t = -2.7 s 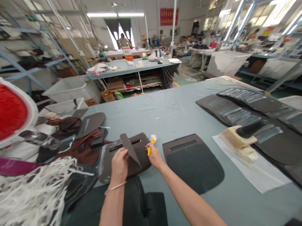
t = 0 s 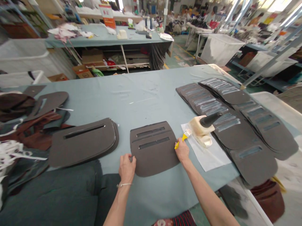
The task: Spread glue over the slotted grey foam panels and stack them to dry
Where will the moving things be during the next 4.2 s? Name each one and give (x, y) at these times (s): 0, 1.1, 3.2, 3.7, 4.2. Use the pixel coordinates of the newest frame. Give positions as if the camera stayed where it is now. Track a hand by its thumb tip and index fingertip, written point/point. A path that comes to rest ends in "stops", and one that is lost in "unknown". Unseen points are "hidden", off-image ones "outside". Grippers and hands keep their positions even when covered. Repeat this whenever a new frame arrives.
yellow-handled glue brush: (182, 139) (141, 166) (220, 146) (168, 145) (96, 144)
slotted grey foam panel: (155, 153) (155, 143) stops
dark green fabric piece: (54, 196) (121, 187) hidden (159, 165) (159, 165)
left hand: (133, 156)/(132, 156) (98, 190)/(105, 175) unknown
right hand: (177, 143)/(178, 141) (134, 181)/(138, 178) (220, 144)/(218, 144) unknown

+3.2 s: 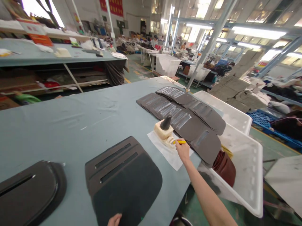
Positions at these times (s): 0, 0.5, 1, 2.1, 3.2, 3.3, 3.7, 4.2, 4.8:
yellow-handled glue brush: (178, 143) (128, 163) outside (23, 176) outside outside outside outside (10, 193)
slotted grey foam panel: (26, 196) (26, 196) (26, 196) (26, 196) (26, 196) (26, 196) (26, 196) (6, 216) outside

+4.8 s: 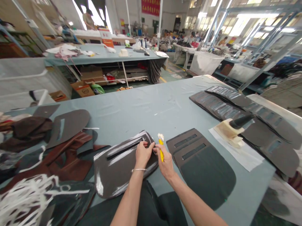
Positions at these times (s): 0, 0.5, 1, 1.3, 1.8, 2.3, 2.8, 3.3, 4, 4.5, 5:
yellow-handled glue brush: (161, 147) (167, 146) (238, 156) (251, 162) (244, 161) (242, 160) (241, 161) (241, 160) (225, 141) (221, 143) (219, 140)
slotted grey foam panel: (125, 164) (148, 162) (198, 176) (212, 178) (211, 177) stops
left hand: (153, 143)/(149, 144) (159, 167)/(153, 156) (193, 191)/(186, 181) (211, 196)/(201, 195) (207, 193)/(196, 186) (204, 192)/(197, 184) (203, 192)/(196, 184) (203, 189)/(197, 184) (206, 200)/(200, 203) (189, 172)/(182, 167) (186, 165)/(179, 162)
right hand: (159, 150)/(155, 146) (162, 148)/(161, 148) (235, 158)/(237, 158) (242, 164)/(244, 165) (238, 165)/(238, 165) (236, 165)/(236, 164) (237, 165)/(236, 163) (237, 166)/(236, 163) (218, 149)/(220, 146) (217, 150)/(218, 146) (214, 148)/(215, 143)

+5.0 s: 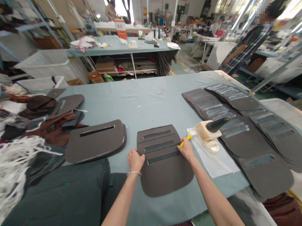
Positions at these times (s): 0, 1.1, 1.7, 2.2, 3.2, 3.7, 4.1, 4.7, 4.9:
yellow-handled glue brush: (186, 139) (173, 109) (164, 133) (160, 137) (181, 150) (181, 124) (182, 125) (95, 131) (54, 146)
slotted grey foam panel: (159, 146) (153, 117) stops
slotted grey foam panel: (166, 171) (158, 132) (158, 127) stops
slotted grey foam panel: (157, 134) (151, 109) stops
dark green fabric piece: (61, 195) (61, 195) (57, 202) (45, 217) (154, 172) (160, 143) (161, 143) (167, 142) (167, 142)
left hand: (142, 154)/(137, 151) (139, 121)/(135, 117) (96, 205)/(88, 197) (85, 200)/(90, 199) (133, 170)/(132, 167) (145, 142)/(139, 137) (141, 141)/(139, 138) (99, 162)/(99, 152) (87, 157)/(87, 151)
right hand: (179, 146)/(181, 142) (169, 115)/(169, 112) (158, 140)/(159, 138) (154, 147)/(154, 143) (176, 157)/(174, 156) (179, 132)/(176, 129) (174, 129)/(176, 128) (82, 134)/(86, 132) (52, 146)/(55, 146)

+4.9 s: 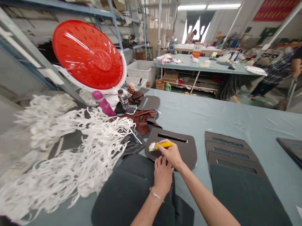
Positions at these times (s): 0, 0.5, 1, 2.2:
yellow-handled glue brush: (161, 146) (167, 129) (205, 162) (193, 146)
left hand: (172, 168)/(172, 160) (169, 166)/(171, 158) (172, 167)/(173, 159) (160, 154)/(161, 147)
right hand: (161, 146)/(160, 145) (168, 128)/(168, 129) (206, 157)/(205, 160) (189, 143)/(187, 145)

